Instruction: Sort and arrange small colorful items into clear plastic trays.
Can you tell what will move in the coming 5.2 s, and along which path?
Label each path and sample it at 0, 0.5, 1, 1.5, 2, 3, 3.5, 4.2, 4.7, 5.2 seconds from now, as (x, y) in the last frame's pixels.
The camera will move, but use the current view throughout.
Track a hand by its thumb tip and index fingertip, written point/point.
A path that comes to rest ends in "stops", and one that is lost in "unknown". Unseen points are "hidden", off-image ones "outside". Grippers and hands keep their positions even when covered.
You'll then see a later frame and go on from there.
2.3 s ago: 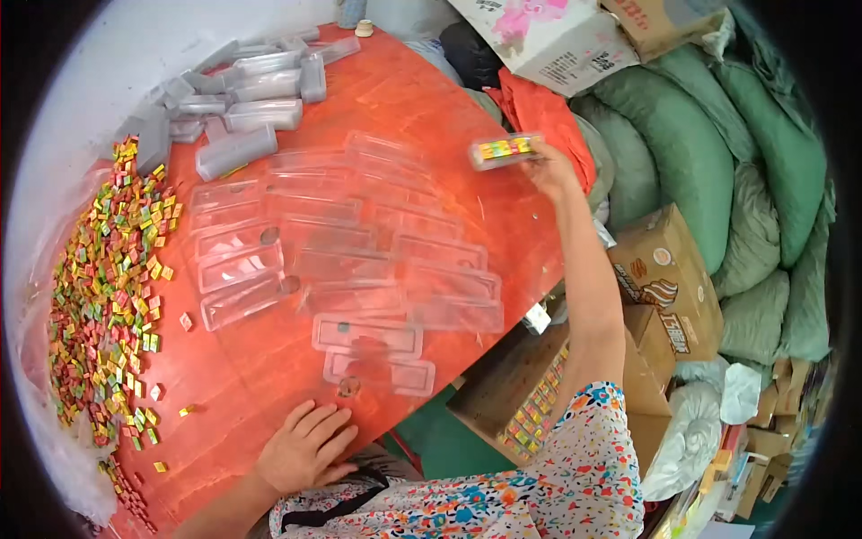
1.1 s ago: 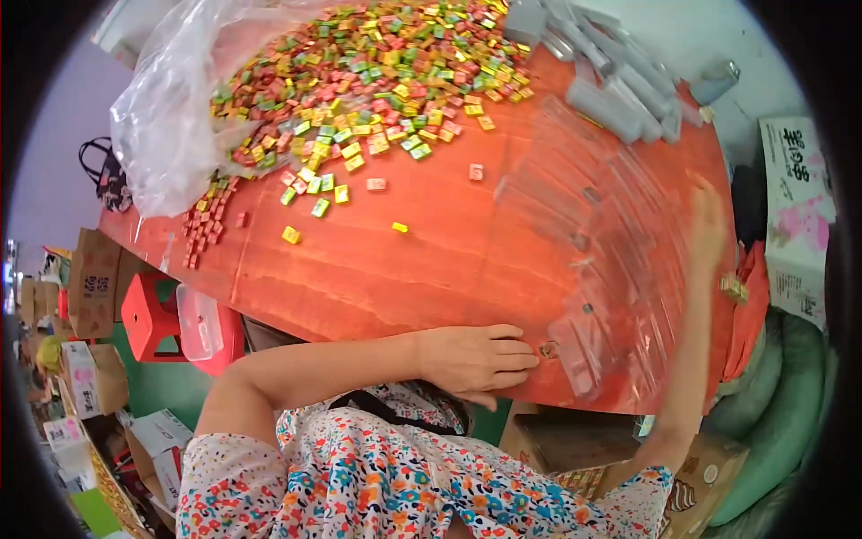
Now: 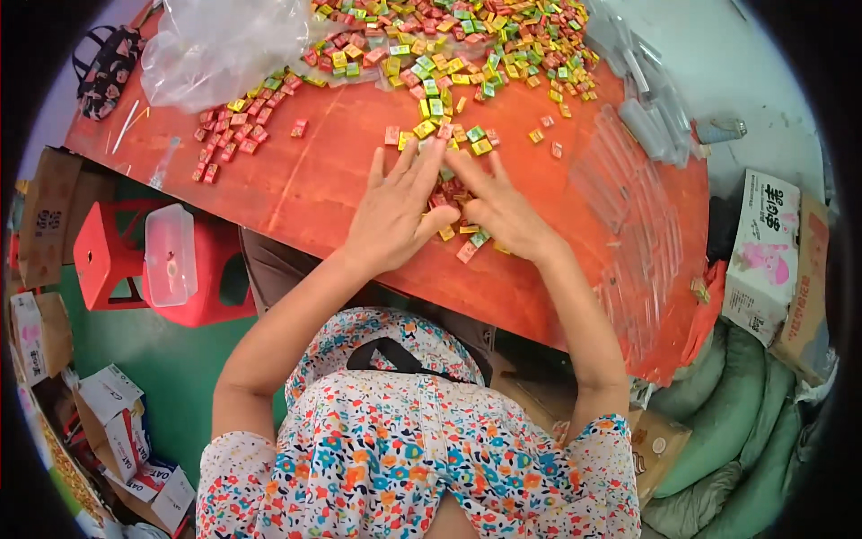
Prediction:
left hand: (445, 225)/(428, 152) (397, 245)/(406, 211) (399, 261)/(410, 235) (398, 261)/(408, 228) (428, 261)/(425, 234) (326, 261)/(385, 273) (148, 264)/(158, 252) (418, 263)/(415, 237) (438, 269)/(434, 240) (447, 269)/(441, 240)
right hand: (442, 215)/(431, 155) (461, 231)/(467, 216) (458, 241)/(463, 235) (436, 251)/(449, 240) (447, 257)/(441, 236) (386, 286)/(377, 264) (358, 318)/(351, 301) (450, 250)/(454, 228) (458, 256)/(462, 243) (479, 262)/(482, 238)

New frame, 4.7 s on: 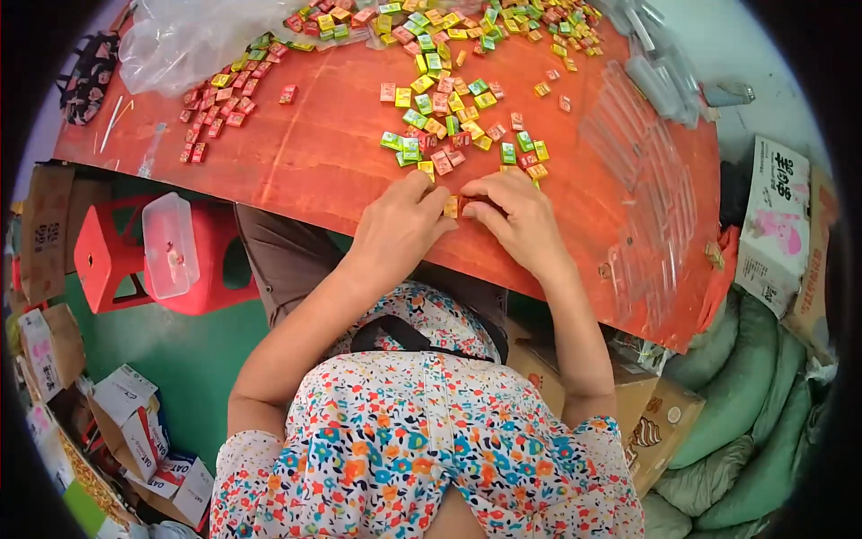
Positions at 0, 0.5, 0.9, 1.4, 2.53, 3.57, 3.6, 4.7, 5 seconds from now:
row of mostly yellow and red candies: hidden hidden (460, 206) (467, 206) (473, 206) (474, 208) (473, 207) (435, 212) (522, 237)
left hand: (449, 225)/(443, 194) (458, 225)/(451, 193) (449, 231)/(446, 188) (408, 185)/(420, 162) (426, 182)/(425, 162) (426, 166)/(424, 137) (433, 171)/(429, 141) (426, 225)/(430, 182) (482, 228)/(486, 202)
right hand: (469, 209)/(473, 196) (492, 216)/(494, 191) (518, 218)/(520, 188) (494, 218)/(508, 196) (518, 197)/(520, 177) (513, 228)/(518, 203) (513, 227)/(517, 203) (460, 224)/(467, 192) (508, 240)/(522, 219)

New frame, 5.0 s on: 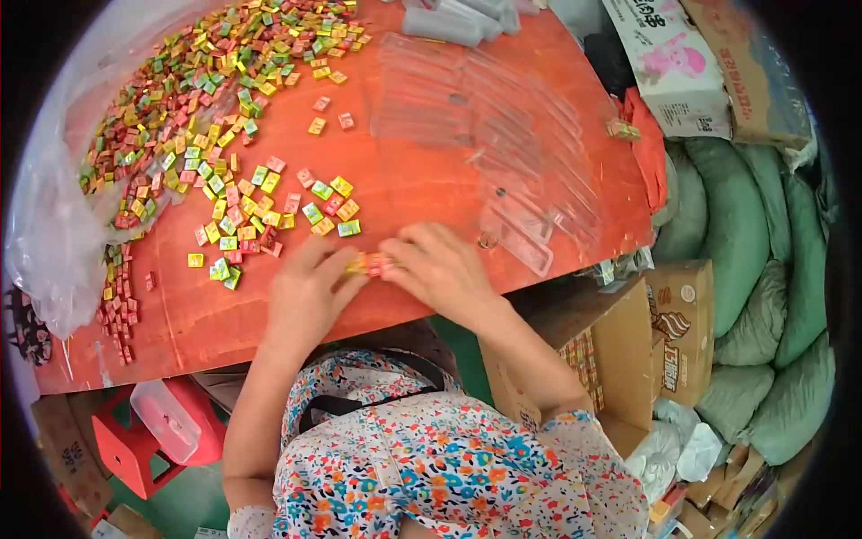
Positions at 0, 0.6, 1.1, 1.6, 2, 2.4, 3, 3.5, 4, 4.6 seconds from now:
row of mostly yellow and red candies: (374, 264) (425, 122) (423, 123) (409, 124) (406, 130) (410, 133) (399, 217) (372, 236) stops
clear plastic tray: hidden (427, 127) (424, 128) (410, 127) (408, 132) (412, 135) (401, 218) (373, 237) stops
clear plastic tray: hidden hidden hidden (411, 98) (410, 99) (410, 102) (396, 142) (379, 192) stops
left hand: (335, 282)/(323, 258) (411, 131)/(405, 112) (422, 172)/(411, 108) (408, 223)/(377, 152) (382, 166)/(359, 105) (375, 168)/(355, 116) (332, 204)/(316, 146) (278, 294)/(218, 261) (263, 318)/(241, 299) (237, 306)/(226, 306)
right hand: (364, 275)/(362, 250) (432, 132)/(437, 113) (431, 153)/(439, 115) (422, 148)/(429, 105) (390, 100)/(406, 69) (388, 90)/(405, 64) (372, 163)/(381, 125) (283, 292)/(259, 249) (281, 297)/(263, 285) (282, 277)/(265, 268)

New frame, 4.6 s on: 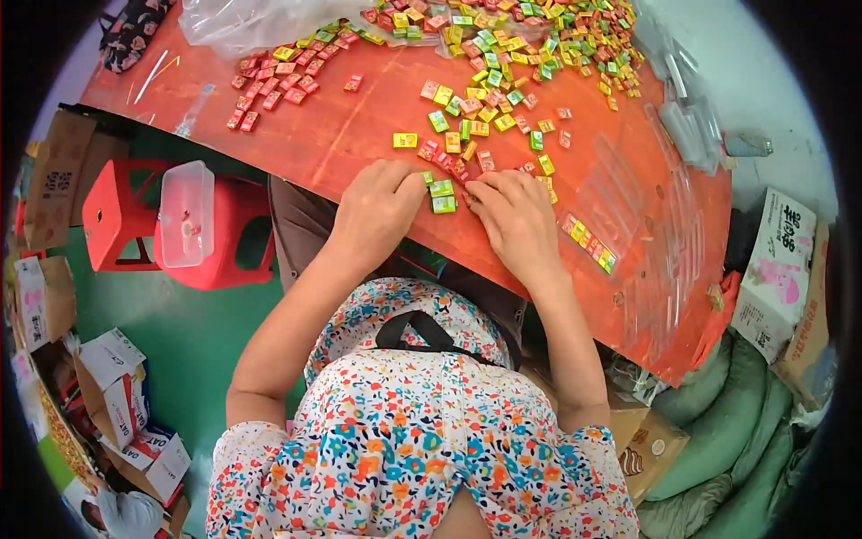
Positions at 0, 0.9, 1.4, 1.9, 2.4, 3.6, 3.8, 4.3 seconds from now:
left hand: (417, 188)/(412, 179) (425, 193)/(437, 167) (448, 229)/(466, 201) (429, 201)/(436, 171) (437, 180)/(447, 145) (437, 214)/(428, 184) (463, 174)/(460, 144) (420, 186)/(421, 172)
right hand: (481, 203)/(477, 184) (474, 187)/(479, 159) (473, 233)/(493, 211) (454, 224)/(474, 190) (499, 197)/(499, 169) (495, 170)/(498, 146) (502, 165)/(499, 146) (521, 227)/(515, 211)

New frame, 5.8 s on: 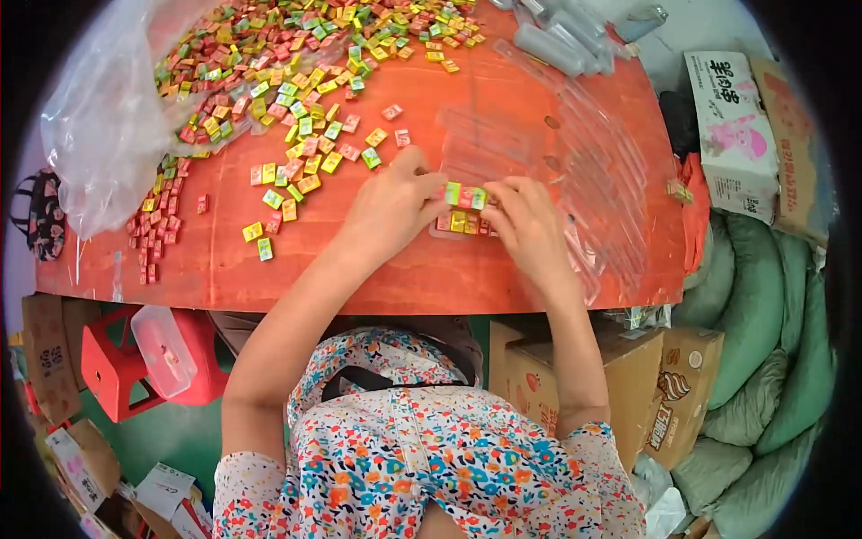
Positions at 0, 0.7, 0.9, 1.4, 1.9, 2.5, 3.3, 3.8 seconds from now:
row of red and green candies: (466, 195) (486, 185) (487, 187) (492, 189) (512, 195) stops
clear plastic tray: (474, 193) (491, 187) (491, 188) (496, 191) (512, 197) stops
left hand: (424, 210)/(422, 188) (456, 209)/(465, 171) (465, 216)/(472, 176) (455, 197)/(460, 187) (481, 239)/(477, 177) (278, 243)/(269, 204) (291, 217)/(288, 196) (340, 260)/(319, 243)
right hand: (471, 216)/(475, 189) (504, 206)/(515, 177) (489, 215)/(502, 176) (500, 212)/(512, 181) (491, 234)/(506, 187) (395, 219)/(377, 195) (313, 203)/(305, 189) (357, 223)/(349, 202)

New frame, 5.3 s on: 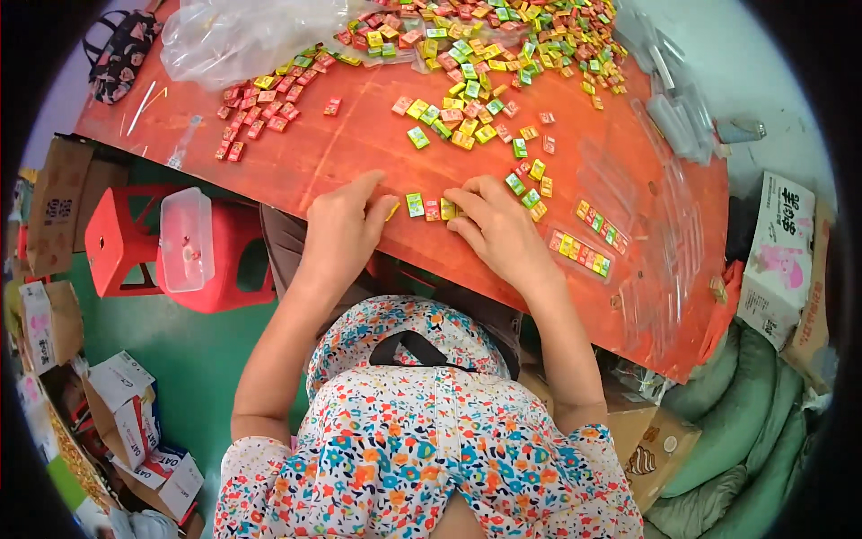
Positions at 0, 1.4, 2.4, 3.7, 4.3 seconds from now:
row of yellow, green and pink candies: (431, 209) (435, 208) (528, 205) (594, 193) (597, 191)
left hand: (388, 202)/(381, 189) (393, 184)/(386, 170) (477, 216)/(475, 193) (584, 241)/(595, 175) (567, 185)/(574, 175)
right hand: (454, 225)/(451, 195) (493, 224)/(494, 203) (514, 224)/(522, 198) (580, 227)/(602, 194) (586, 231)/(605, 201)

